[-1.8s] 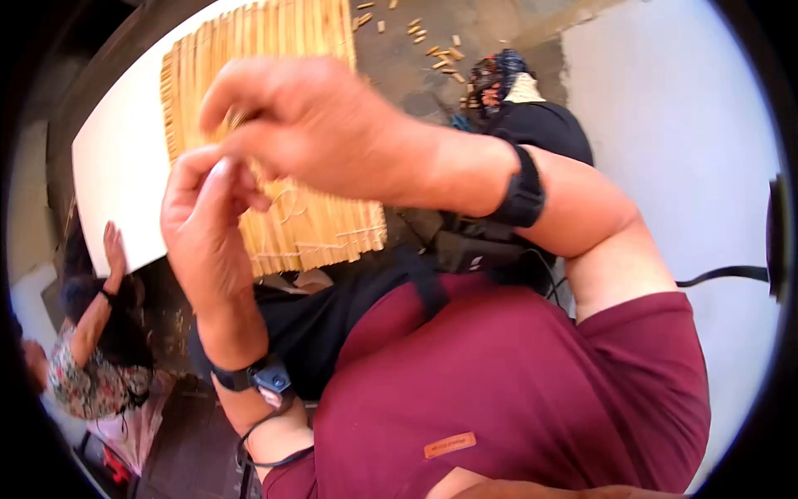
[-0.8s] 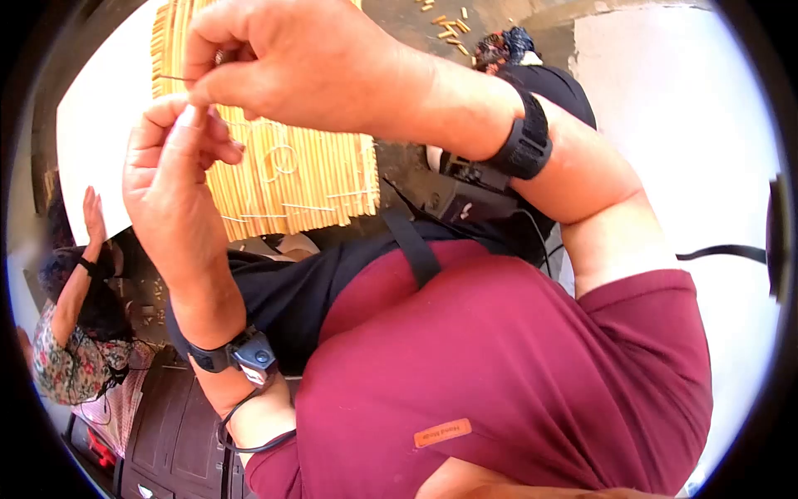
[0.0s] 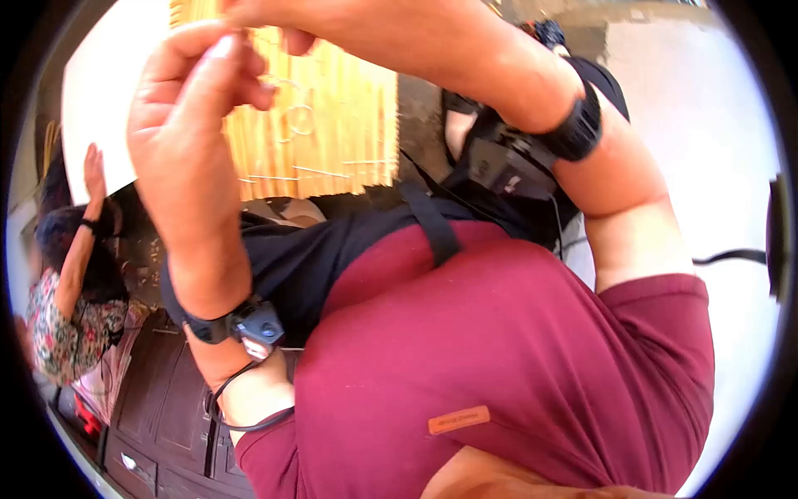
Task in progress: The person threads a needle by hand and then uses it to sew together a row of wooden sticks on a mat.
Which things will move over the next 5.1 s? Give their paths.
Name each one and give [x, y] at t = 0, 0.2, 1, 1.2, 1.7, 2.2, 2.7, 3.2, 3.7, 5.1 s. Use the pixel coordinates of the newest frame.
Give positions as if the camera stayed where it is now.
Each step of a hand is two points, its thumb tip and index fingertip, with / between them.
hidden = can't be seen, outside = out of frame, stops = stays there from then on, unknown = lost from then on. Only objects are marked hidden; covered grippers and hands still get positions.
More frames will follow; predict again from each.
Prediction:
metal sewing needle: [237, 2] outside [241, 17] [240, 19] [240, 27] [237, 19] [233, 21] outside outside [223, 11]
white sewing thread: [297, 117] [303, 111] [259, 131] [258, 128] [259, 130] [260, 132] [260, 134] [247, 129] [238, 96] [241, 119]
left hand: [227, 39]/[240, 22] [231, 40]/[244, 22] [237, 46]/[236, 44] [237, 48]/[234, 45] [241, 62]/[238, 54] [237, 57]/[235, 46] [220, 49]/[240, 44] [208, 40]/[220, 37] [208, 20]/[221, 13] [211, 40]/[226, 33]
right hand: [239, 5]/outside outside [261, 36]/[256, 26] [257, 32]/[257, 24] [261, 30]/[260, 23] [260, 39]/[261, 34] [252, 40]/[253, 38] [234, 12]/[237, 16] [246, 4]/outside [242, 17]/[237, 26]

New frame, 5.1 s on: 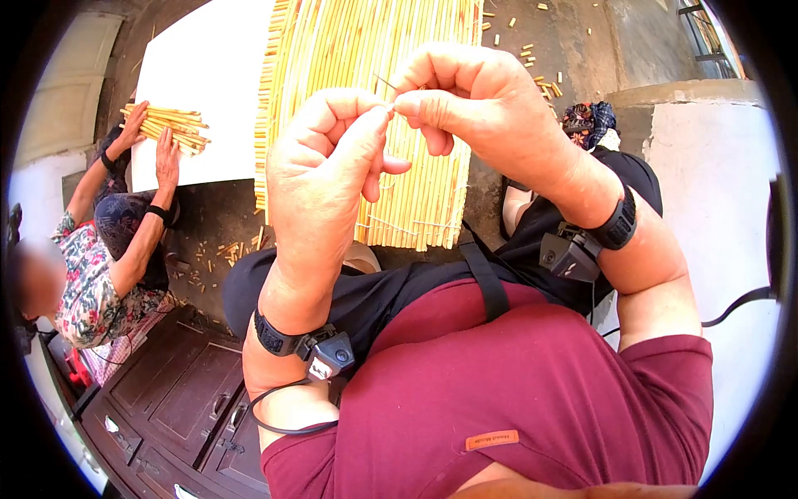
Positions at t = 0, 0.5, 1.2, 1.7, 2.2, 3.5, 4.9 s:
metal sewing needle: [388, 84] [394, 87] [390, 96] [389, 93] [391, 101] [391, 116] [392, 34]
white sewing thread: [391, 185] [397, 189] [393, 199] [383, 181] [381, 175] [386, 194] [426, 134]
left hand: [376, 108]/[386, 104] [383, 110]/[395, 112] [379, 123]/[391, 121] [362, 106]/[371, 98] [357, 99]/[369, 92] [362, 110]/[375, 104] [409, 119]/[416, 121]
right hand: [405, 97]/[397, 101] [406, 99]/[412, 107] [407, 107]/[412, 114] [411, 100]/[405, 91] [418, 104]/[404, 92] [414, 120]/[401, 108] [406, 41]/[397, 40]

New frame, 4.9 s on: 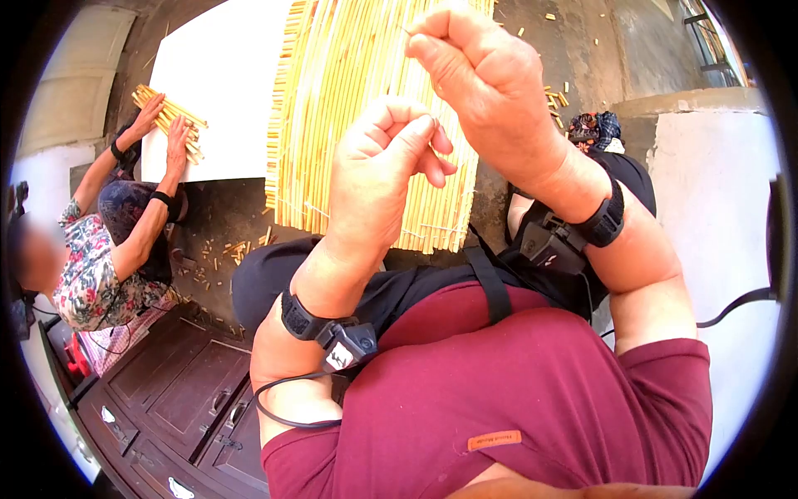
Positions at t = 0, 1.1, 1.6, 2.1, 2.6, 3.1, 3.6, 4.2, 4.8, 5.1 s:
metal sewing needle: [408, 32] [378, 92] [387, 73] [398, 69] [397, 64] [386, 91] [389, 96] [387, 97] [387, 91] [386, 90]
white sewing thread: [436, 125] [412, 129] [388, 147] [399, 161] [401, 163] [393, 169] [385, 168] [383, 164] [393, 156] [392, 154]
left hand: [421, 111]/[427, 114] [371, 104]/[370, 94] [378, 114]/[375, 105] [398, 110]/[402, 111] [395, 108]/[402, 106] [366, 95]/[377, 95] [362, 94]/[375, 90] [362, 93]/[371, 87] [372, 84]/[377, 87] [366, 76]/[372, 82]
right hand: [420, 38]/[412, 38] [386, 85]/[383, 100] [391, 82]/[398, 102] [407, 83]/[408, 94] [406, 77]/[407, 90] [409, 100]/[406, 87] [413, 99]/[406, 97] [408, 102]/[404, 98] [399, 107]/[420, 95] [394, 109]/[415, 83]

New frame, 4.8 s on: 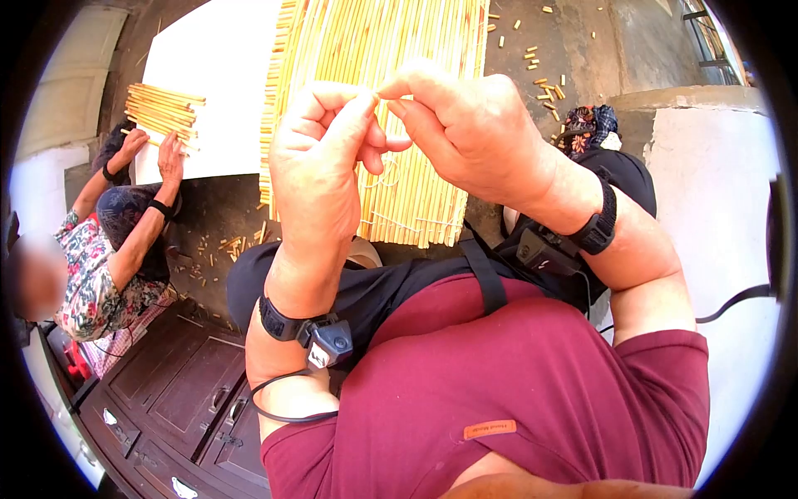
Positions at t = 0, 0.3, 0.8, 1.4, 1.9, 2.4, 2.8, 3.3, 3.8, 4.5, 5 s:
metal sewing needle: [382, 100] [380, 99] [376, 98] [372, 96] hidden hidden hidden hidden [322, 89] [344, 101] [363, 98]
white sewing thread: [388, 168] [387, 168] [385, 171] [383, 171] [380, 173] [369, 179] [374, 185] [352, 179] [338, 175] [352, 178] [356, 171]
left hand: [365, 94]/[370, 97] [359, 86]/[365, 92] [357, 97]/[363, 102] [348, 91]/[354, 100] [339, 89]/[349, 94] [236, 106]/[241, 104] [258, 100]/[270, 96] [304, 94]/[320, 91] [256, 105]/[263, 86] [289, 101]/[300, 89] [311, 93]/[323, 86]
right hand: [394, 117]/[415, 104] [389, 119]/[410, 92] [411, 59]/[403, 42] [394, 101]/[385, 85] [386, 96]/[371, 83] [359, 108]/[350, 101] [371, 105]/[364, 94] [366, 86]/[349, 75] [343, 87]/[332, 77] [367, 98]/[343, 89] [376, 86]/[337, 75]

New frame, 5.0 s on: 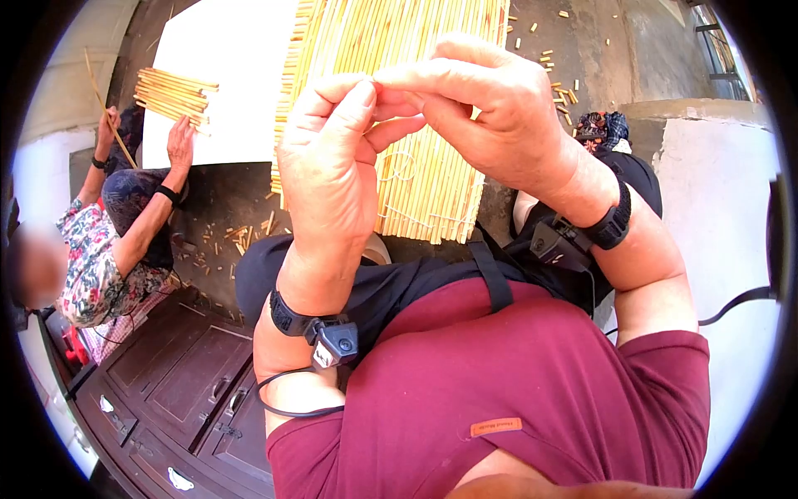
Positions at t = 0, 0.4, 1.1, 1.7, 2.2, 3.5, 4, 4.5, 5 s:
metal sewing needle: [411, 95] [399, 95] [403, 82] hidden hidden [396, 134] [398, 133] [398, 136] hidden
left hand: [358, 84]/[371, 79] [352, 86]/[365, 80] [366, 81]/[377, 79] [347, 100]/[371, 95] [348, 95]/[366, 91] [350, 94]/[374, 96] stops
right hand: [423, 83]/[389, 70] [415, 86]/[382, 74] [420, 85]/[403, 74] [415, 77]/[390, 69] [424, 82]/[396, 83] [420, 84]/[402, 80] [419, 87]/[395, 79] [417, 88]/[393, 81] [418, 96]/[406, 95]

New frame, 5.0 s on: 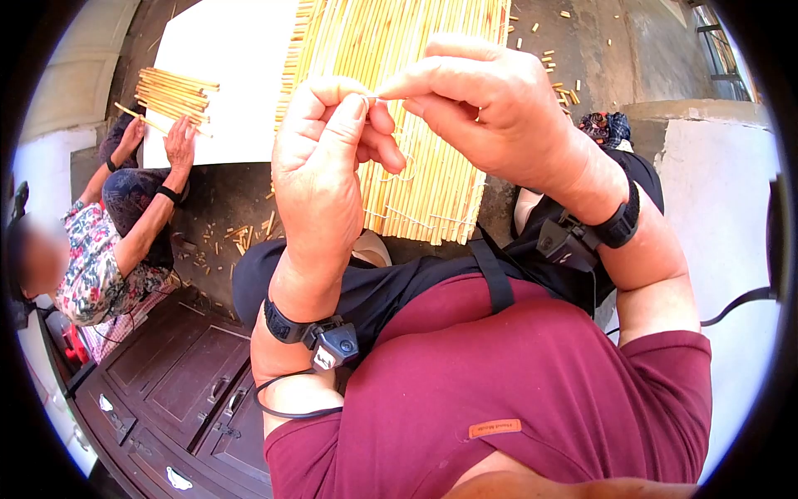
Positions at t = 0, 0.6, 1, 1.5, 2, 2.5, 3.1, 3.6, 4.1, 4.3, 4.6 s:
white sewing thread: [398, 176] [400, 171] [396, 171] [390, 157] [386, 156] [389, 158] stops
left hand: [353, 93]/[368, 94] [356, 87]/[368, 86] [345, 90]/[360, 83] [344, 88]/[356, 77] [345, 91]/[349, 72] [350, 94]/[352, 76] [352, 92]/[354, 72] [348, 86]/[354, 63] [352, 86]/[354, 67] [357, 85]/[354, 71] [362, 77]/[358, 67]
right hand: [416, 95]/[404, 94] [404, 88]/[391, 80] [412, 81]/[395, 72] [418, 80]/[389, 70] [411, 81]/[390, 72] [414, 86]/[394, 78] [408, 83]/[392, 78] [403, 80]/[390, 68] [398, 81]/[387, 71] [407, 79]/[390, 72] [410, 75]/[390, 69]

